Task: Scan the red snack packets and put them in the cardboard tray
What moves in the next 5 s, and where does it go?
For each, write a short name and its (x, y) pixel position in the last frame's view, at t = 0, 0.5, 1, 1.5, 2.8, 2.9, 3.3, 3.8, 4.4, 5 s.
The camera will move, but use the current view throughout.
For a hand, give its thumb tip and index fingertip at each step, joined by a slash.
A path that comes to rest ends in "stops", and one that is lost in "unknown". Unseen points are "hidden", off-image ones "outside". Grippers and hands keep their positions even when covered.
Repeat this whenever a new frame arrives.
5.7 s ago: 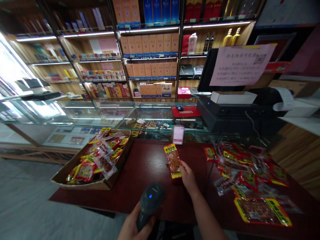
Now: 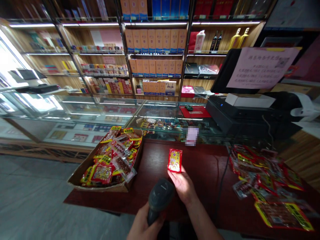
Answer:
handheld barcode scanner: (161, 197) (152, 198) (151, 199) (152, 196) (156, 189) (156, 189) (145, 190) (136, 193) (157, 194) (162, 196)
small red snack packet: (175, 161) (165, 161) (166, 162) (168, 161) (163, 164) (162, 163) (155, 149) hidden hidden hidden
left hand: (168, 214)/(163, 215) (159, 214)/(155, 221) (159, 214)/(155, 215) (159, 211)/(157, 211) (161, 205)/(157, 205) (160, 206)/(157, 206) (152, 203)/(150, 204) (143, 203)/(144, 206) (165, 210)/(160, 213) (170, 212)/(165, 212)
right hand: (176, 172)/(176, 161) (168, 171)/(169, 159) (169, 171)/(169, 160) (171, 170)/(171, 162) (165, 173)/(163, 165) (164, 175)/(164, 165) (159, 161)/(160, 149) (145, 149)/(142, 140) (202, 163)/(213, 162) (193, 168)/(205, 165)

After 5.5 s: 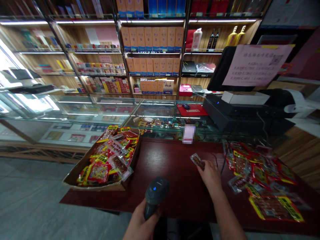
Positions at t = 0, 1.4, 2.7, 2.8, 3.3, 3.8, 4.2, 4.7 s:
handheld barcode scanner: (156, 194) hidden (157, 190) (155, 189) (145, 191) (158, 192) stops
narrow clear snack packet: (198, 161) (182, 172) (178, 163) (172, 158) (127, 145) stops
narrow clear snack packet: hidden hidden hidden hidden hidden hidden (198, 159) (192, 156)
right hand: (200, 166)/(203, 162) (191, 171)/(189, 164) (184, 163)/(184, 160) (178, 158)/(178, 154) (150, 142)/(151, 137) (215, 151)/(226, 151) (192, 166)/(193, 164) (190, 162)/(188, 159)

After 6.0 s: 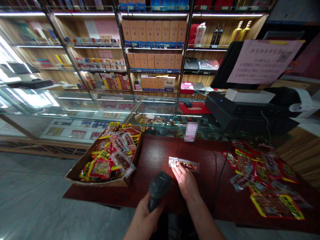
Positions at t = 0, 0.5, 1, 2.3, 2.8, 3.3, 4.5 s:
handheld barcode scanner: (159, 187) (150, 188) (136, 190) (159, 189) (157, 191) (155, 194) (160, 190)
narrow clear snack packet: (184, 165) (169, 153) (122, 138) (120, 139) (120, 139) (120, 139) hidden
small red snack packet: (230, 159) (230, 159) (230, 159) (190, 163) (180, 159) (172, 158) (100, 169)
left hand: (165, 202)/(161, 203) (157, 201)/(154, 200) (144, 200)/(143, 201) (166, 202)/(162, 204) unknown
right hand: (180, 165)/(181, 166) (166, 156)/(168, 157) (127, 135)/(128, 136) (191, 166)/(192, 162) (183, 162)/(182, 159) (174, 160)/(175, 156) (220, 156)/(235, 157)

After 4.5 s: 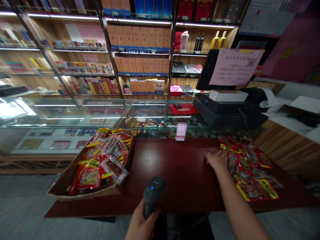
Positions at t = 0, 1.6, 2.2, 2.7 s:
handheld barcode scanner: (154, 192) hidden (152, 192) (133, 198)
yellow-edged snack stick packet: hidden (180, 158) (173, 162) (97, 159)
right hand: (209, 153)/(222, 152) (178, 163)/(178, 163) (173, 167)/(173, 167) (112, 152)/(115, 148)

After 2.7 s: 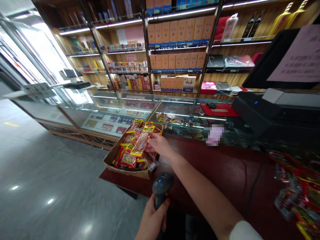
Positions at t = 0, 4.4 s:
handheld barcode scanner: (162, 185) (170, 189)
left hand: (172, 195)/(168, 197) (175, 205)/(173, 203)
right hand: (149, 140)/(150, 137) (181, 162)/(179, 152)

